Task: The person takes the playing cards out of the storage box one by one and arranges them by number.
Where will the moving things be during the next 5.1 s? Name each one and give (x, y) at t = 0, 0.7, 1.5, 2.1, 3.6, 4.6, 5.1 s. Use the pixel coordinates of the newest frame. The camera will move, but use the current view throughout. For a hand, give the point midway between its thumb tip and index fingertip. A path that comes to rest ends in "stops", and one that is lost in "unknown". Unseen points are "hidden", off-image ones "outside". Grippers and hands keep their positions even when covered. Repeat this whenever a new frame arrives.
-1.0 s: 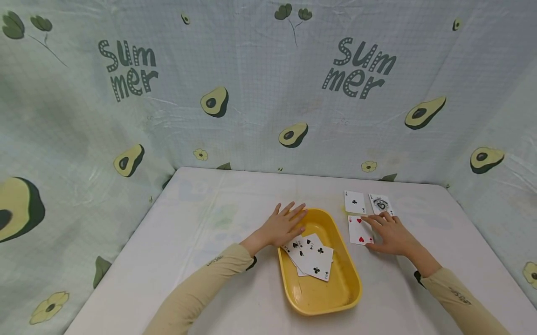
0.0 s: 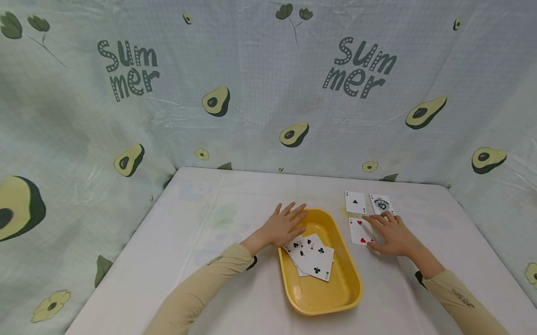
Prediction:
two of clubs playing card: (319, 261) (319, 261) (319, 261) (319, 261) (317, 260) (323, 256) (332, 253)
right hand: (361, 231) (349, 232) (325, 249) (313, 257) (312, 260) (319, 257) (329, 255)

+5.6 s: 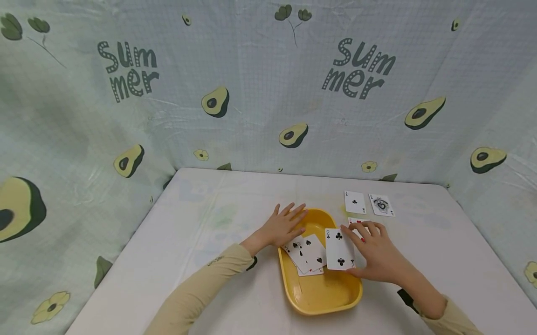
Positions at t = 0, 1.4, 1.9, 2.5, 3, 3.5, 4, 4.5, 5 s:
two of clubs playing card: (340, 248) (377, 234) (388, 233) (392, 234) stops
right hand: (339, 250) (379, 237) (389, 235) (393, 236) (392, 235) (391, 237) (391, 238) (392, 236) (383, 231)

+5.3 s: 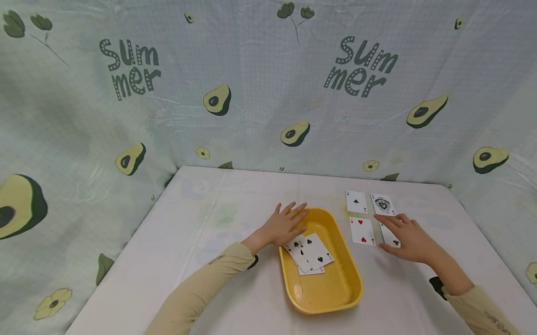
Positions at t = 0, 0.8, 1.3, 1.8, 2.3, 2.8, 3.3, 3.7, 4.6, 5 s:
two of spades playing card: (315, 250) (315, 250) (315, 250) (315, 250) (314, 251) (315, 251) (316, 253) (317, 258) (323, 258) (329, 256)
right hand: (373, 232) (344, 245) (326, 258) (315, 260) (311, 254) (309, 254) (311, 256) (312, 259) (320, 258) (328, 257)

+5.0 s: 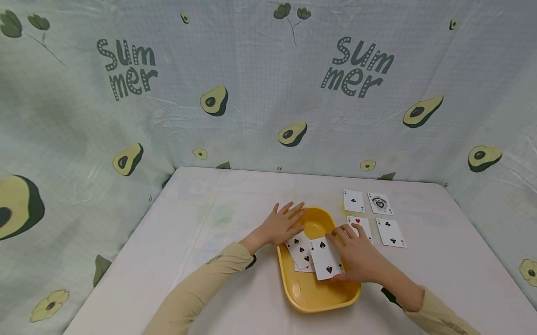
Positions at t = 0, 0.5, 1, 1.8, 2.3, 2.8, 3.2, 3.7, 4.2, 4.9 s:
two of spades playing card: (326, 257) (338, 253) (348, 253) (367, 253) (371, 253) (371, 256) (381, 253) (400, 244) (416, 240) (420, 233)
right hand: (324, 258) (336, 254) (347, 254) (366, 254) (368, 256) (369, 258) (379, 255) (398, 246) (414, 240) (416, 235)

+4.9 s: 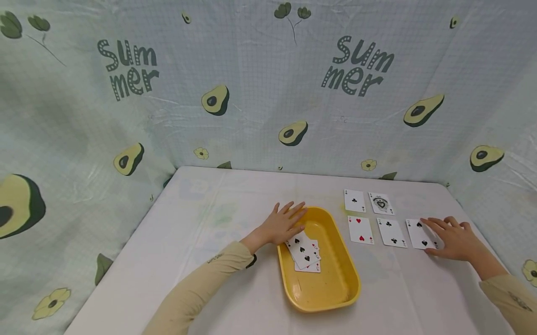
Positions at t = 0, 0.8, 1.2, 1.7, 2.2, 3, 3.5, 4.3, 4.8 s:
right hand: (418, 236) (420, 237) (419, 236) (390, 228) (365, 229) (329, 246) (313, 250) (298, 253) (298, 255)

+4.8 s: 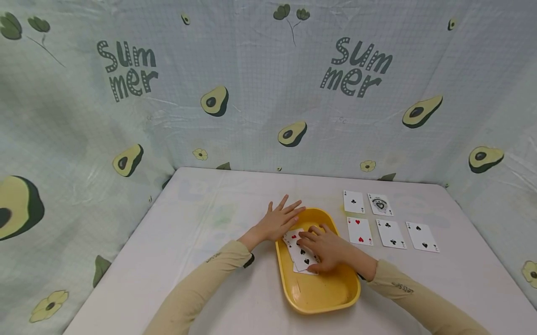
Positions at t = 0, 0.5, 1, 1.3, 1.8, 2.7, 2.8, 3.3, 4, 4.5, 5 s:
three of spades playing card: (302, 252) (305, 255) (309, 256) (314, 255) (325, 253) (354, 256) (357, 257) (371, 258) (370, 266) stops
right hand: (297, 256) (298, 258) (302, 259) (307, 256) (318, 255) (347, 259) (349, 259) (364, 258) (361, 266) stops

